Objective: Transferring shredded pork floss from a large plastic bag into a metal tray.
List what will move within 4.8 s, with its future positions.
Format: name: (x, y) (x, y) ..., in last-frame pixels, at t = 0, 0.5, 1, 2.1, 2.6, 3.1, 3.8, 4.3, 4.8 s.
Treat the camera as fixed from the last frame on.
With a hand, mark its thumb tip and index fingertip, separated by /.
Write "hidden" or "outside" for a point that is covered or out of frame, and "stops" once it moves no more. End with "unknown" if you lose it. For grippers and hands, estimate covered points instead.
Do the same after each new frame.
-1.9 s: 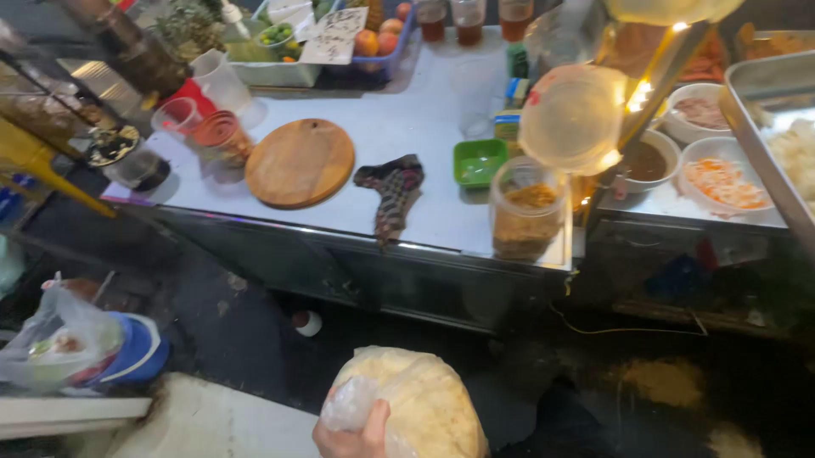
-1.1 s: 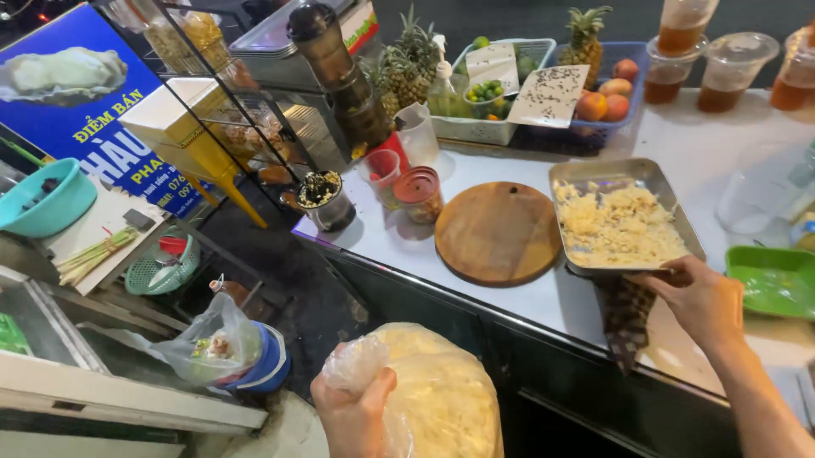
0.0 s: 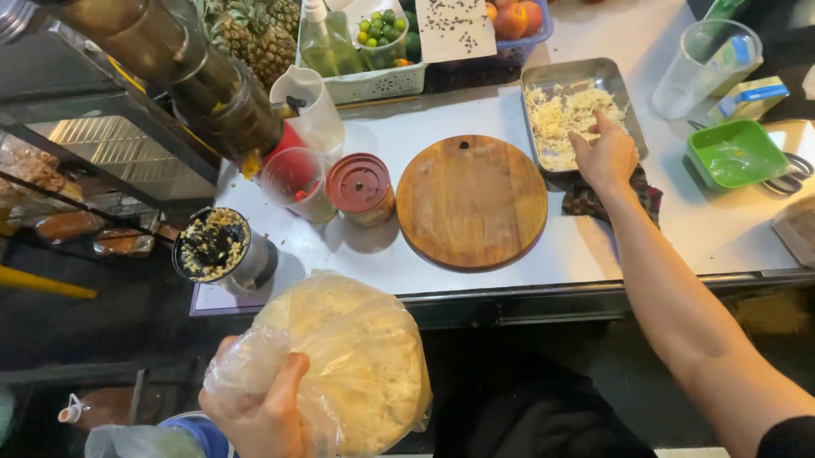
large clear plastic bag of pork floss: (341, 363) (368, 360) (358, 395) (382, 238) (388, 240) (341, 251) (353, 212) (354, 220) (354, 220)
rectangular metal tray: (579, 114) (602, 129) (602, 129) (628, 133) (557, 112) stops
round wooden cutting board: (471, 202) (486, 217) (478, 223) stops
jar with red lid: (362, 190) (362, 190) (325, 223) (329, 127) stops
small pile of pork floss: (569, 121) (606, 108) (606, 108) (637, 140) (608, 132) (608, 132) (550, 134) (571, 133) (574, 142)
left hand: (300, 356)/(279, 346) (317, 352)/(296, 346) (306, 406)/(283, 413) (384, 172)/(373, 150) (416, 175)/(392, 143) (435, 204)/(424, 159) (390, 161)/(353, 117) (538, 169)/(522, 150) (557, 195)/(530, 169)
right hand: (564, 137)/(583, 126) (411, 202)/(406, 180) (346, 260)/(330, 200) (604, 186)/(601, 188) (548, 185)/(544, 177) (539, 168)/(538, 164) (533, 140)/(534, 130) (529, 152)/(524, 142) (502, 136)/(496, 132)

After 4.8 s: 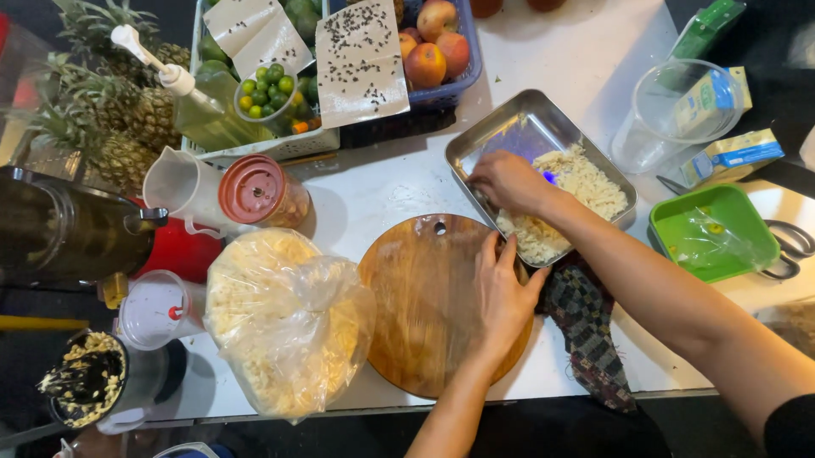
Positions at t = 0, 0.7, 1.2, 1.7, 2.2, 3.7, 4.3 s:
large clear plastic bag of pork floss: (288, 321) (288, 321) (288, 321) (288, 321) (288, 321) (289, 330) (286, 341)
small pile of pork floss: (567, 201) (559, 212) (546, 219) (566, 228) (588, 214) (596, 210) (596, 210)
left hand: (543, 272)/(510, 235) (546, 272)/(516, 238) (542, 268)/(511, 236) (548, 274)/(516, 240) (555, 281)/(510, 248) (398, 339)/(374, 327) (396, 335)/(352, 301)
right hand: (479, 184)/(473, 177) (515, 164)/(512, 158) (543, 167)/(541, 156) (530, 198)/(527, 185) (530, 227)/(526, 216) (383, 327)/(379, 316) (414, 313)/(431, 330)

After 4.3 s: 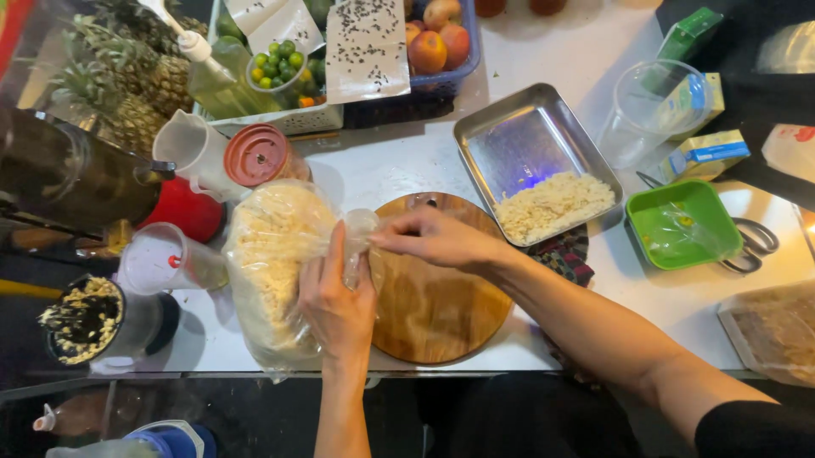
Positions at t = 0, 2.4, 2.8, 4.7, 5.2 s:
large clear plastic bag of pork floss: (287, 270) (332, 261) (332, 261) (283, 269) (344, 218)
right hand: (379, 244)/(392, 262) (463, 211)/(454, 210) (460, 213)/(449, 199) (430, 188)/(394, 98) unknown

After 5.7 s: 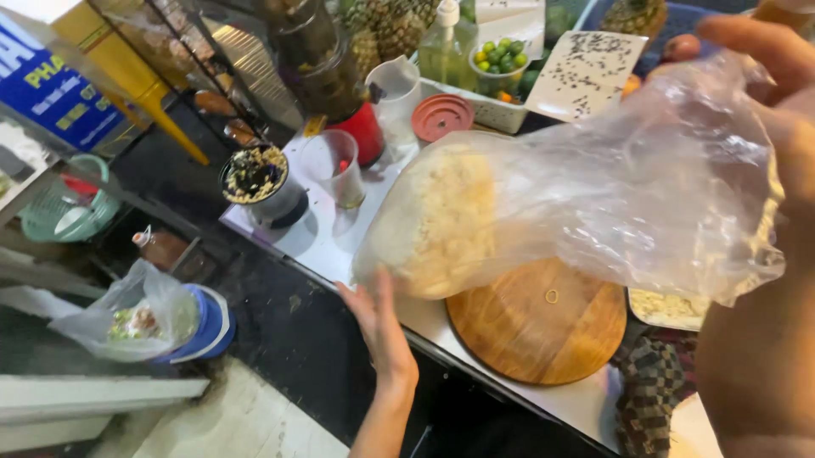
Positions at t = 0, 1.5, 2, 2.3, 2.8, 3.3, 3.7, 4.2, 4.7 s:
large clear plastic bag of pork floss: (452, 219) (425, 217) (451, 230) (453, 227) (464, 226) (468, 234) (470, 242) (493, 237) (503, 247)
left hand: (391, 275)/(378, 269) (562, 197)/(570, 193) (572, 217)/(560, 196) (572, 212)/(549, 210) (592, 210)/(584, 201) (595, 219)/(571, 224) (621, 231)/(613, 214) (618, 226)/(632, 210) (633, 276)/(668, 238)

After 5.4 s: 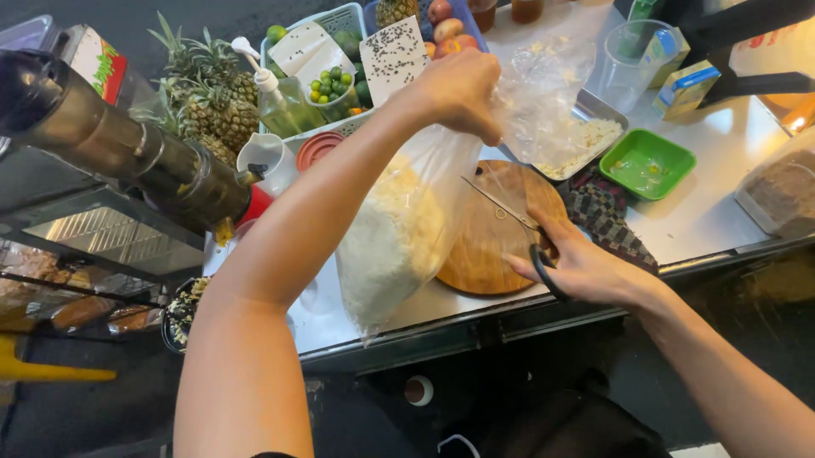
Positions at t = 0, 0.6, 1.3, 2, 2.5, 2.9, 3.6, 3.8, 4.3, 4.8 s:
black-handled scissors: (532, 234) (469, 188) (534, 206) (437, 166) stops
crumpled piece of clear plastic: hidden hidden (533, 5) (355, 400) outside outside hidden hidden hidden hidden
left hand: (492, 140)/(468, 111) (491, 158)/(524, 129) (533, 27)/outside (392, 416)/(381, 412) outside outside outside outside outside outside
right hand: (518, 268)/(532, 215) (447, 215)/(474, 207) (504, 227)/(530, 226) (456, 388)/(441, 374) outside outside outside outside outside outside

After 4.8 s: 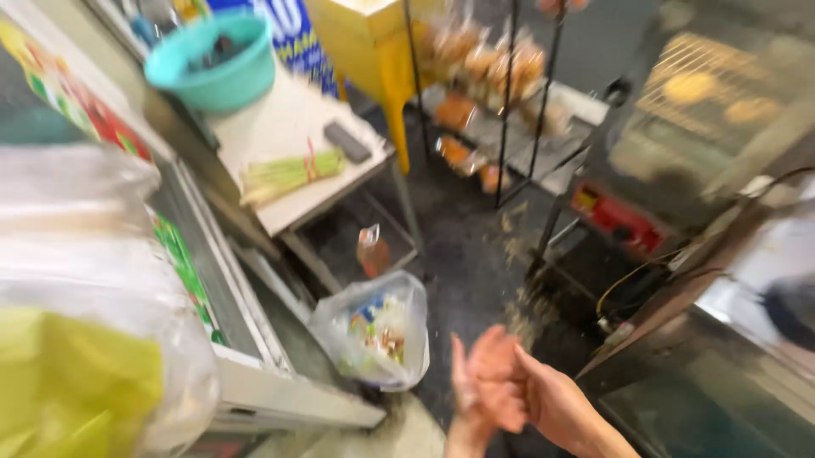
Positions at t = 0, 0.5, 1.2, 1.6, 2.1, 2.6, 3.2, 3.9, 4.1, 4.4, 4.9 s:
left hand: (464, 327)/(487, 317) (688, 425)/(690, 385) outside outside outside outside outside outside outside outside outside
right hand: (520, 350)/(483, 362) outside/(740, 430) outside outside outside outside outside outside outside outside outside

